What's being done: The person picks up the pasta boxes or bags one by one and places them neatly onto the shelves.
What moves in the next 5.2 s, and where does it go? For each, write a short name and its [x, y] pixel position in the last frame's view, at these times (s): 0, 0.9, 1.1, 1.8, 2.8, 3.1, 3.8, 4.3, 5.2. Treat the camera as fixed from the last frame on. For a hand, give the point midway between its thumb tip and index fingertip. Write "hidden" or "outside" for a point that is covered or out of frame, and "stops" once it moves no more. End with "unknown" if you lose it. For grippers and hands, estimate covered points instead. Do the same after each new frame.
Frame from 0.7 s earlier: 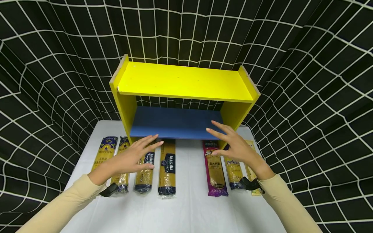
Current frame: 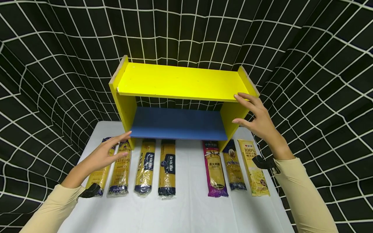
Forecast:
yellow spaghetti bag with blue ends: [101, 165] [101, 165] [101, 165] [101, 165] [103, 164] [103, 163] [103, 163] [103, 162] [104, 154]
left hand: [132, 143] [111, 146] [108, 149] [107, 159] [107, 162] [107, 161] [108, 161] [105, 160] [106, 152]
right hand: [237, 109] [257, 91] stops

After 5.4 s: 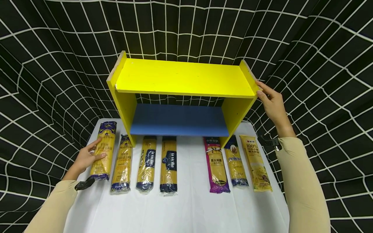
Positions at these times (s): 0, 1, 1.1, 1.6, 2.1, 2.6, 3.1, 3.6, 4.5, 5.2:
yellow spaghetti bag with blue ends: [104, 150] [99, 126] [98, 122] [90, 108] [87, 100] [88, 88] [93, 77] [113, 76] [123, 85] [122, 89]
left hand: [106, 146] [100, 120] [99, 117] [92, 102] [90, 92] [90, 78] [94, 66] [116, 64] [127, 76] [125, 79]

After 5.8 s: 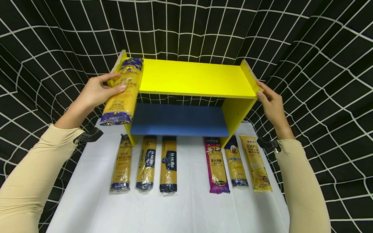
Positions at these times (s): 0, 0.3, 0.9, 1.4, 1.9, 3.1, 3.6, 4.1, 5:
yellow spaghetti bag with blue ends: [124, 91] [123, 91] [124, 91] [125, 91] [125, 91] [126, 89] [127, 83] stops
left hand: [126, 80] [126, 80] [125, 78] [116, 76] [120, 102] [125, 105] [126, 99] [122, 95] [131, 112]

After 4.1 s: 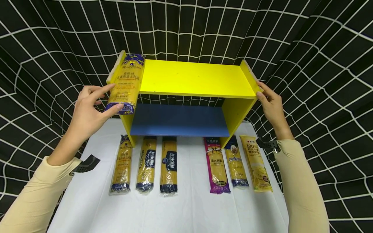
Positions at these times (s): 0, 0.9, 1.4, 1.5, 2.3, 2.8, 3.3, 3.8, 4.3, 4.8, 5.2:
left hand: [122, 95] [131, 113] [133, 108] [133, 108] [138, 131] [139, 147] [130, 154] [126, 162] stops

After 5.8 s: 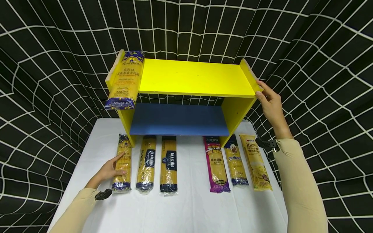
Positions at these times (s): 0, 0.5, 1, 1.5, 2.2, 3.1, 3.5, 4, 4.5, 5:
yellow spaghetti bag with blue ends: [122, 162] [122, 163] [119, 160] [112, 148] [98, 127] [79, 99] [84, 83] [118, 70] [147, 71] [167, 81]
left hand: [129, 162] [127, 162] [124, 159] [114, 147] [98, 125] [78, 92] [85, 76] [121, 62] [152, 63] [172, 74]

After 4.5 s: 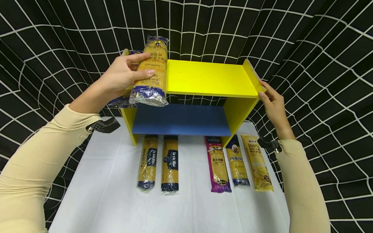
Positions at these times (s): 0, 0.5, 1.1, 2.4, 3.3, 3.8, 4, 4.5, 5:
yellow spaghetti bag with blue ends: [152, 71] [171, 80] [172, 87] stops
left hand: [156, 62] [175, 73] [177, 82] [177, 84] [173, 81] [175, 94] [175, 103] [177, 113] [177, 112]

